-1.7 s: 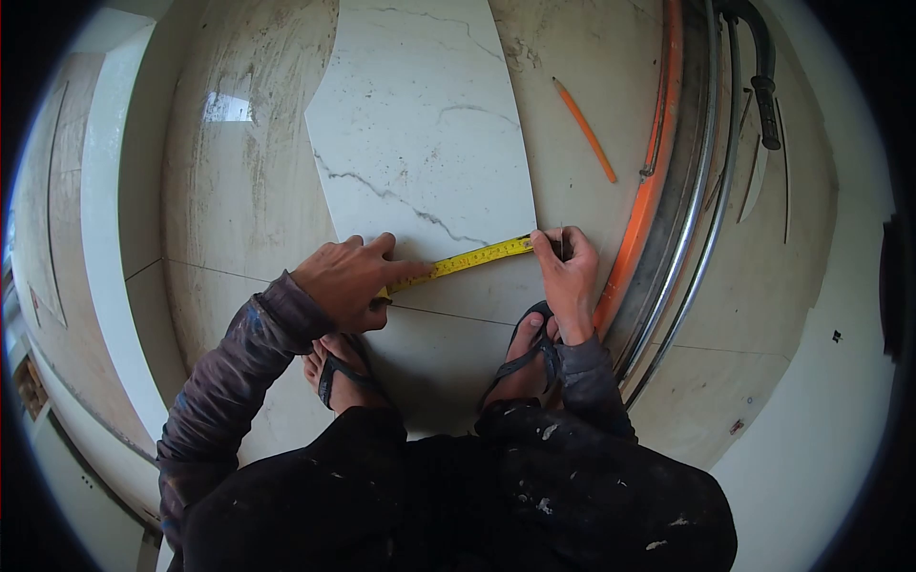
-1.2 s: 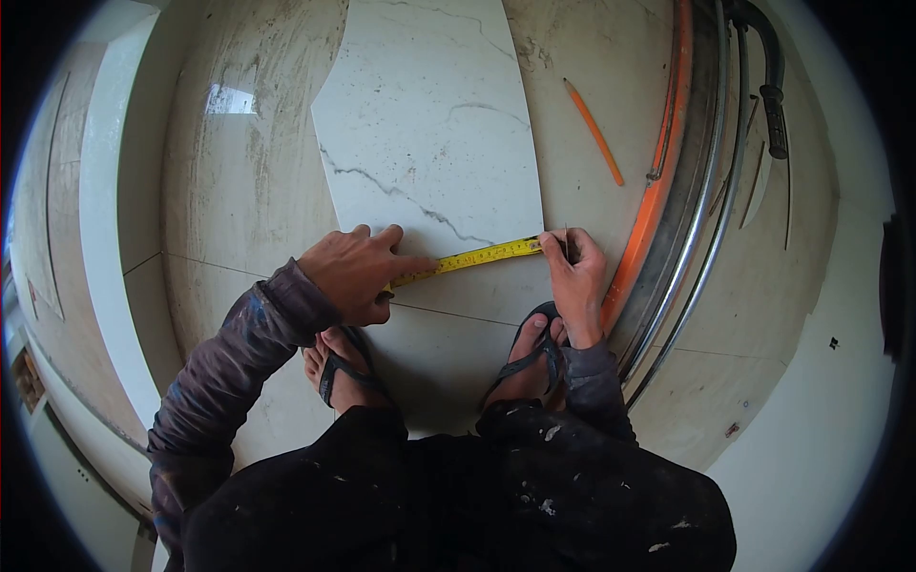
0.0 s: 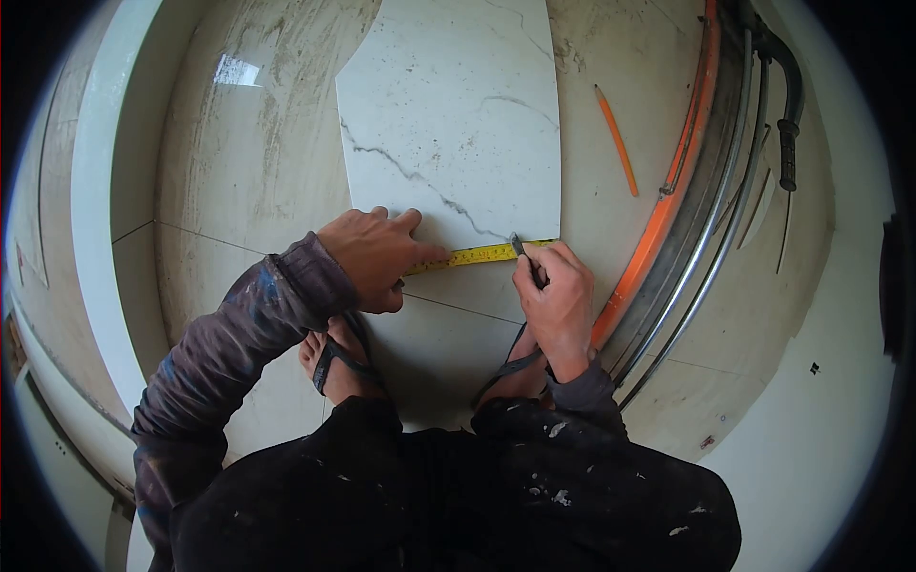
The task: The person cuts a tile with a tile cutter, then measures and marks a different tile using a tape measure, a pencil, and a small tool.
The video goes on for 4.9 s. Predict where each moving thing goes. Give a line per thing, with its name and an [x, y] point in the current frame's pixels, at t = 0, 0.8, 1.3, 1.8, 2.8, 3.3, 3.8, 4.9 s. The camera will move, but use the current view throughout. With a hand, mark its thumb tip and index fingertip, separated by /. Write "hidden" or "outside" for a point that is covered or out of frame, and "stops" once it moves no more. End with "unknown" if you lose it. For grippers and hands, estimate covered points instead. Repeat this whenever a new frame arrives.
yellow and black tape measure: [418, 267] [418, 269] [453, 259] [426, 283] [255, 266] [261, 280] stops
left hand: [385, 288]/[439, 253] [386, 288]/[439, 254] [385, 285]/[438, 259] [352, 320]/[408, 283] [262, 264]/[219, 209] [456, 275]/[478, 230] [448, 276]/[477, 229] [448, 276]/[479, 230]

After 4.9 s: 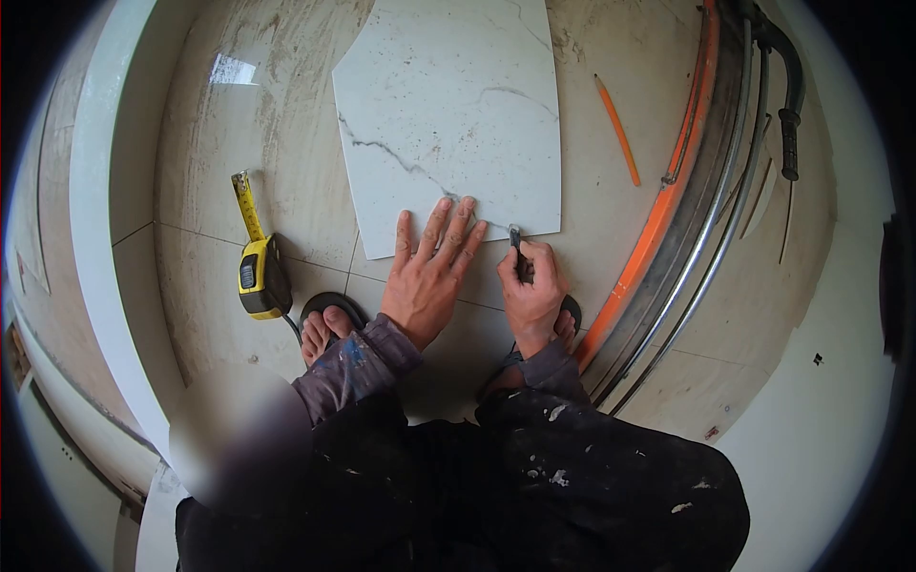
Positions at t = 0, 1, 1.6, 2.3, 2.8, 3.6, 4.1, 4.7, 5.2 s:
small black and metal blade tool: [520, 255] hidden hidden [517, 251] [547, 259] [518, 241] [529, 240] [522, 233] [514, 230]

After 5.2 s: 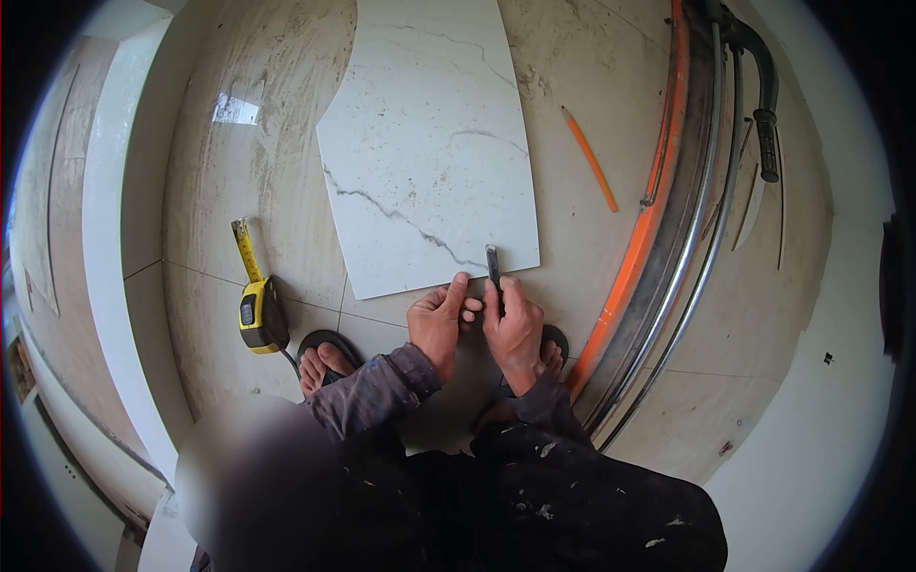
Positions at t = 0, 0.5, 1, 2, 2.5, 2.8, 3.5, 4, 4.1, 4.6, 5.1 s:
small black and metal blade tool: [492, 266] [494, 265] [491, 268] hidden hidden hidden hidden hidden hidden [510, 301] [497, 284]
left hand: [460, 273]/[469, 293] [461, 275]/[470, 291] [460, 274]/[469, 292] [464, 291]/[469, 296] [425, 248]/[426, 232] [429, 235]/[428, 211] [419, 273]/[415, 254] [413, 301]/[412, 287] [413, 320]/[412, 306] [451, 307]/[454, 283] [465, 282]/[465, 264]
right hand: [487, 285]/[497, 288] [488, 283]/[496, 287] [487, 283]/[495, 288] [451, 264]/[463, 271] [296, 325]/[317, 321] [294, 349]/[314, 346] [296, 371]/[318, 369] [319, 342]/[340, 340] [369, 321]/[387, 323] [505, 303]/[512, 299] [491, 284]/[499, 280]

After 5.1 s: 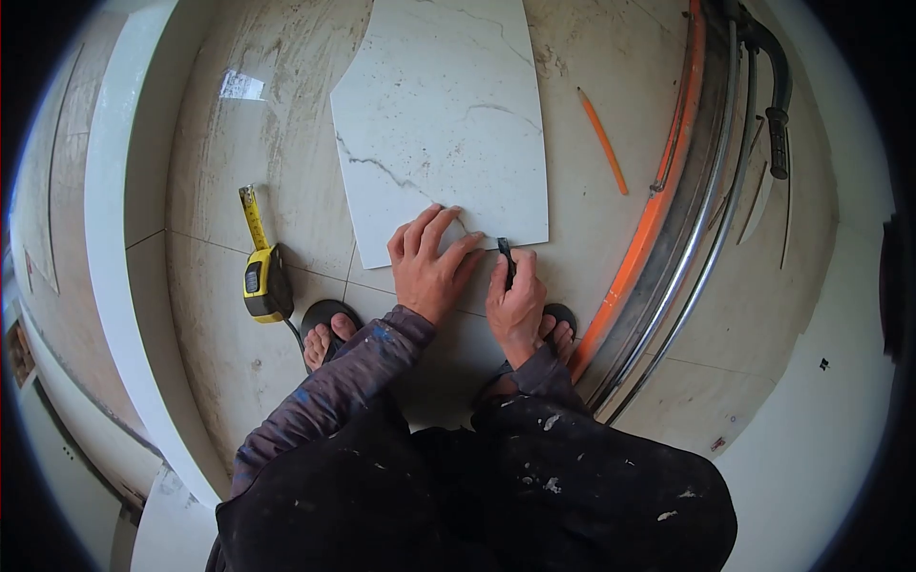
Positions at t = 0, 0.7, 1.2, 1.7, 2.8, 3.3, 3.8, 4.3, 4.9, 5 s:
yellow and black tape measure: [265, 283] [265, 283] [265, 283] [265, 283] [382, 295] [459, 301] [444, 278] [434, 276] [434, 266] [433, 265]
small black and metal blade tool: [507, 259] [506, 260] [506, 263] [515, 267] [504, 292] [572, 273] [589, 258] [578, 254] stops
left hand: [474, 255]/[476, 237] [476, 254]/[477, 240] [475, 255]/[476, 241] [475, 254]/[475, 239] [389, 306]/[382, 259] [433, 321]/[474, 288] [416, 294]/[456, 261] [402, 293]/[445, 260] [398, 268]/[443, 251] [397, 268]/[443, 252]
right hand: [500, 258]/[508, 255] [501, 258]/[506, 260] [498, 260]/[506, 264] [511, 265]/[516, 272] [467, 299]/[454, 278] [532, 264]/[533, 263] [555, 238]/[560, 245] [546, 235]/[553, 240] stops

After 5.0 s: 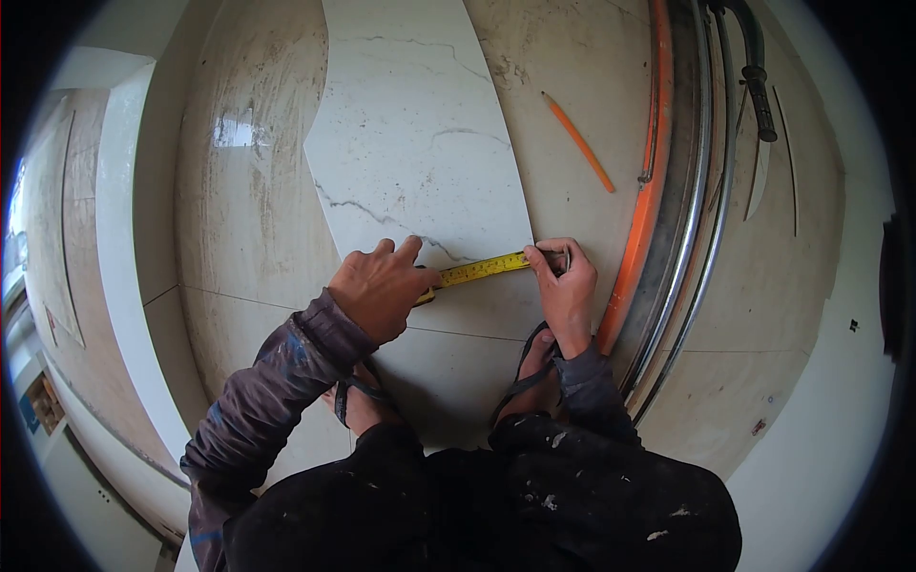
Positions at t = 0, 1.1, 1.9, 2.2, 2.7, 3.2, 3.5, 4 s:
yellow and black tape measure: [424, 293] [336, 302] [322, 315] [390, 342] [291, 323] [293, 319] [289, 321] [284, 327]
small black and metal blade tool: [563, 262] hidden hidden hidden [519, 298] [528, 277] [505, 270] [493, 261]
left hand: [388, 301]/[430, 279] [314, 320]/[355, 298] [298, 337]/[345, 309] [375, 373]/[423, 328] [293, 348]/[300, 292] [295, 342]/[291, 298] [299, 341]/[282, 298] [446, 298]/[459, 298]
right hand: [531, 248]/[541, 250] [528, 251]/[537, 250] [532, 253]/[539, 258] [507, 298]/[515, 298] [523, 292]/[503, 272] [521, 314]/[521, 290] [506, 286]/[512, 280] [492, 279]/[502, 275]

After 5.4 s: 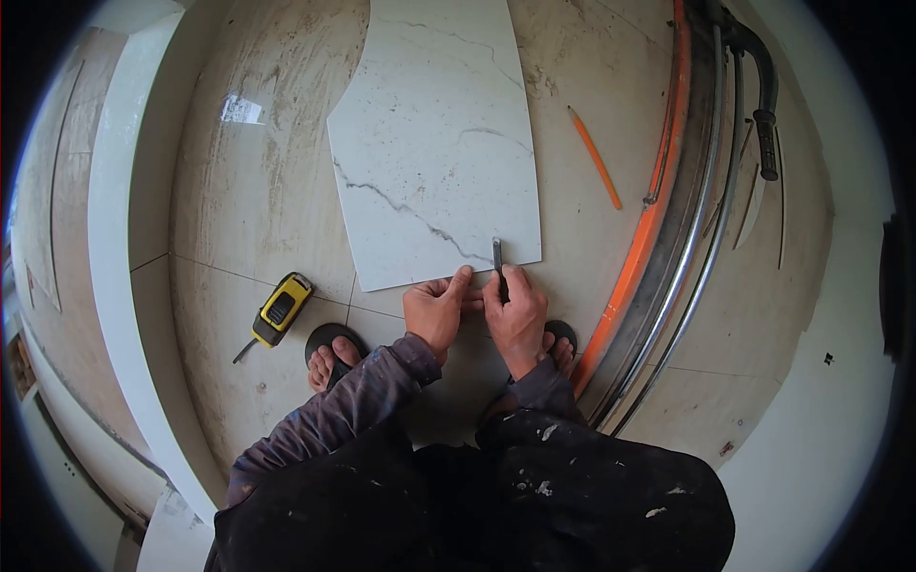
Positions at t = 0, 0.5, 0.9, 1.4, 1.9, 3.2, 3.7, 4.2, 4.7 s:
small black and metal blade tool: [498, 262] [519, 276] [503, 271] stops
right hand: [494, 276]/[501, 273] [517, 287]/[519, 274] [502, 283]/[508, 276] [496, 285]/[506, 280] [496, 285]/[507, 277] stops

